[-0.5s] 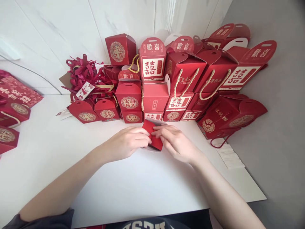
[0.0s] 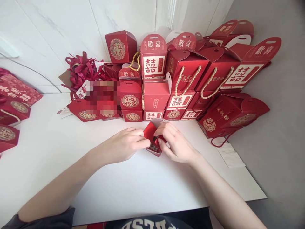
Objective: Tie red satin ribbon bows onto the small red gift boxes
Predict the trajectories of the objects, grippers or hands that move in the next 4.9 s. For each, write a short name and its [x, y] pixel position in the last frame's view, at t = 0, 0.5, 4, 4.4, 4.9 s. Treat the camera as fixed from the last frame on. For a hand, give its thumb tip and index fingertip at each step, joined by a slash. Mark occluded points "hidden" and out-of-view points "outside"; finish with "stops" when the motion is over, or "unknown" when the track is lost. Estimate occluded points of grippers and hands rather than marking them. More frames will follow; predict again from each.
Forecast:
red satin ribbon: hidden hidden hidden [96, 77] [148, 128]
left hand: [139, 142]/[144, 148] [146, 137]/[146, 128] [106, 96]/[110, 96] [94, 73]/[88, 64] [156, 126]/[157, 122]
right hand: [161, 140]/[155, 139] [160, 132]/[153, 124] [157, 133]/[150, 131] [157, 133]/[150, 131] [153, 143]/[154, 120]

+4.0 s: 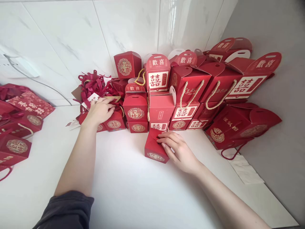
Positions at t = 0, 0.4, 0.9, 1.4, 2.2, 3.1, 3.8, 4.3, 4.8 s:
red satin ribbon: hidden [107, 93] [156, 141] [185, 144] [195, 142] [191, 141] [186, 151] [196, 172] [187, 169]
left hand: [114, 108]/[117, 107] [106, 90]/[100, 82] [165, 140]/[166, 135] [136, 129]/[134, 125] [190, 167]/[186, 161] [181, 143]/[173, 148] [185, 171]/[188, 184] [194, 207]/[201, 203] [195, 212]/[178, 193]
right hand: [165, 145]/[158, 142] [165, 145]/[158, 143] [162, 156]/[162, 132] [201, 122]/[201, 135] [204, 122]/[203, 126] [206, 118]/[205, 121] [198, 119]/[198, 122] [181, 126]/[186, 131] [197, 119]/[198, 118]

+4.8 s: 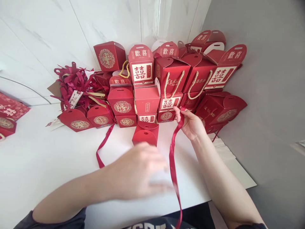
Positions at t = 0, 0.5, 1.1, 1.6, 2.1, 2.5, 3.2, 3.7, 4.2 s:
small red gift box with petal flaps and gold emblem: [145, 135] [155, 139] [153, 142] [153, 142] [154, 143] [152, 143] [139, 137] [144, 143] [147, 142]
red satin ribbon: [173, 156] [178, 147] [175, 149] [175, 149] [175, 150] [175, 151] [168, 152] [164, 151] [166, 152]
left hand: [176, 187]/[162, 176] [156, 143]/[149, 127] [152, 150]/[152, 132] [156, 148]/[156, 137] [154, 132]/[155, 136] [155, 131]/[154, 135] [135, 116]/[134, 122] [131, 121]/[131, 127] [141, 137]/[142, 127]
right hand: [180, 110]/[181, 109] [188, 109]/[183, 102] [164, 129]/[161, 124] [169, 126]/[166, 127] [163, 128]/[167, 128] [160, 128]/[161, 129] [154, 136]/[145, 121] [143, 136]/[139, 124] [154, 117]/[158, 116]

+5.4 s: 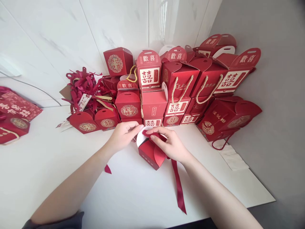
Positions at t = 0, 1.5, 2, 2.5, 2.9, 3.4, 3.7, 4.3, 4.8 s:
small red gift box with petal flaps and gold emblem: [153, 151] [154, 152] [151, 153] [147, 154] [147, 155] [148, 148] stops
red satin ribbon: [174, 165] [165, 152] [164, 152] [155, 149] [153, 146] [160, 124] [157, 115] [151, 115] [151, 114]
right hand: [153, 136]/[147, 134] [169, 136]/[172, 142] [165, 153]/[171, 157] [166, 150]/[171, 157] [171, 143]/[175, 150] [172, 99]/[177, 100] [166, 93]/[164, 99] [156, 97]/[155, 109] [153, 102]/[152, 110]

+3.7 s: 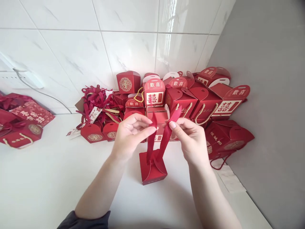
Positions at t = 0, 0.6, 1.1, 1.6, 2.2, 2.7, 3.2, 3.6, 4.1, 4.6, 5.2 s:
small red gift box with petal flaps and gold emblem: [152, 167] [152, 167] [152, 167] [152, 167] [152, 167] [155, 166] [158, 167] [159, 167] [163, 167] stops
red satin ribbon: [163, 141] [157, 139] [157, 138] [150, 139] [156, 136] [163, 135] [163, 137] [173, 136] [164, 136] [164, 155] [173, 152]
left hand: [155, 129]/[151, 124] [164, 130]/[161, 136] [158, 127]/[158, 122] [153, 123]/[154, 135] [155, 134]/[158, 119] [155, 172]/[162, 154] [157, 165]/[161, 164] [161, 164]/[163, 165] [165, 167]/[166, 167] stops
right hand: [171, 123]/[169, 126] [162, 124]/[161, 133] [159, 128]/[159, 134] [156, 130]/[156, 143] [161, 130]/[162, 137] [171, 123]/[172, 134] [169, 125]/[171, 136] [187, 117]/[184, 122] [172, 122]/[169, 121] [168, 161]/[165, 157] [181, 149]/[183, 151]

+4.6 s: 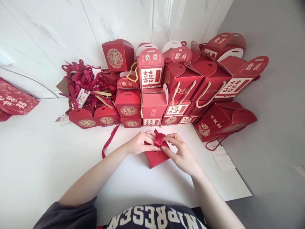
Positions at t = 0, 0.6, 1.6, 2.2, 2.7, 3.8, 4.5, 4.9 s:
small red gift box with petal flaps and gold emblem: [158, 153] [158, 152] [155, 154] [155, 153] [154, 150] [153, 148] [155, 149] [156, 150]
red satin ribbon: [159, 140] [168, 137] [146, 152] [155, 149] [152, 151] [157, 148] [157, 146] [161, 139]
left hand: [160, 151]/[160, 152] [160, 150]/[162, 151] [162, 151]/[153, 152] [160, 150]/[154, 152] [155, 148]/[157, 151] [151, 140]/[151, 141] [152, 143]/[153, 145] [153, 145]/[155, 147]
right hand: [163, 146]/[160, 141] [178, 133]/[179, 135] [153, 147]/[153, 147] [163, 145]/[168, 147] [158, 162]/[162, 163] [158, 140]/[155, 141] [163, 140]/[159, 135] [170, 132]/[166, 131]

